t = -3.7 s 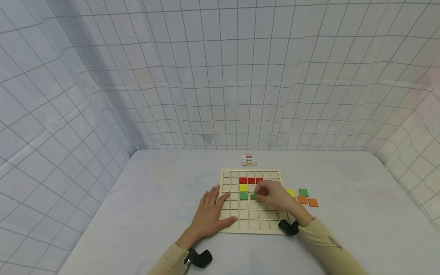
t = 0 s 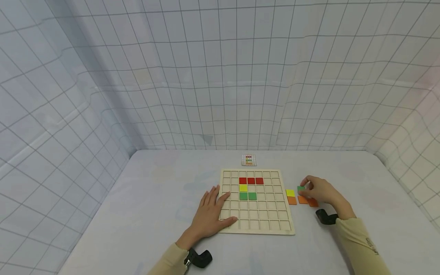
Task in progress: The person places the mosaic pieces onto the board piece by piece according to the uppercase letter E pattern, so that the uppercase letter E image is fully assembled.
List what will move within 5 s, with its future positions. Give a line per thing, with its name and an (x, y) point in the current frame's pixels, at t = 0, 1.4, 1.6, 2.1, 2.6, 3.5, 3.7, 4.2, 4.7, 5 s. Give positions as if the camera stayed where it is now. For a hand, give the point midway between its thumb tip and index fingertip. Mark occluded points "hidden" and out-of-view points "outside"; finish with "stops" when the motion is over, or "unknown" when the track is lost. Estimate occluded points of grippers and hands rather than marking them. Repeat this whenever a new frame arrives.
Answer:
green square tile: (301, 189) (265, 195) (263, 196) stops
right hand: (293, 191) (260, 194) (258, 196) (256, 195) (256, 195) (268, 191) (277, 187) (281, 195) stops

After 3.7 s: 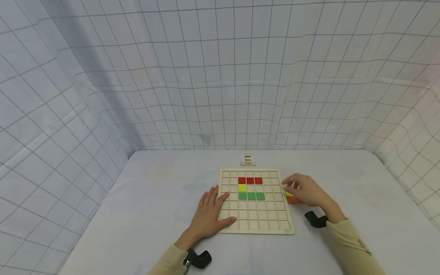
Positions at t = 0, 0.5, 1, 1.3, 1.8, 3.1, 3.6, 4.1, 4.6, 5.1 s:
yellow square tile: (289, 194) (289, 192) (290, 192) (290, 192) (290, 192) (262, 201) (245, 205) stops
right hand: (276, 187) (280, 195) (281, 194) (282, 194) (282, 194) (255, 203) (240, 204) (237, 202) (238, 206) (240, 210)

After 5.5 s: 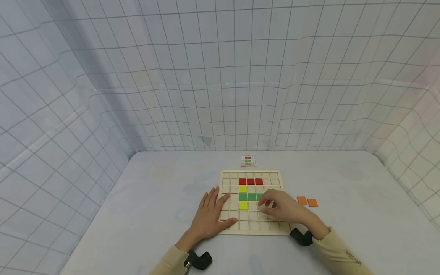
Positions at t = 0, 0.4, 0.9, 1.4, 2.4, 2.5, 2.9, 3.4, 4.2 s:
orange square tile: (292, 203) (292, 203) (293, 203) (292, 203) (270, 204) (264, 207) (247, 215) stops
right hand: (253, 208) (278, 203) (284, 205) (284, 205) (262, 205) (257, 208) (241, 213) stops

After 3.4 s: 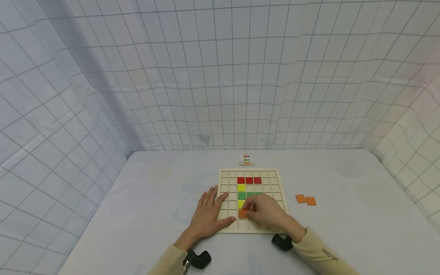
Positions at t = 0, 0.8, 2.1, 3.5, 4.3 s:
orange square tile: (300, 199) (300, 199) (300, 198) (281, 189) (254, 212)
right hand: (237, 212) (238, 214) (291, 199) (272, 192) (249, 212)

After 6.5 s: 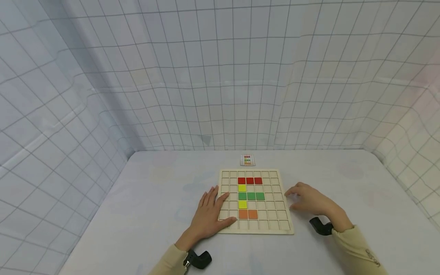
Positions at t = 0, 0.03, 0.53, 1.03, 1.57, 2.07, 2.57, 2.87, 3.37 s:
orange square tile: hidden hidden hidden (312, 205) (304, 200) (300, 200) (280, 199) (265, 211) hidden
right hand: (281, 202) (282, 202) (294, 202) (305, 207) (295, 202) (291, 201) (272, 200) (260, 210) unknown

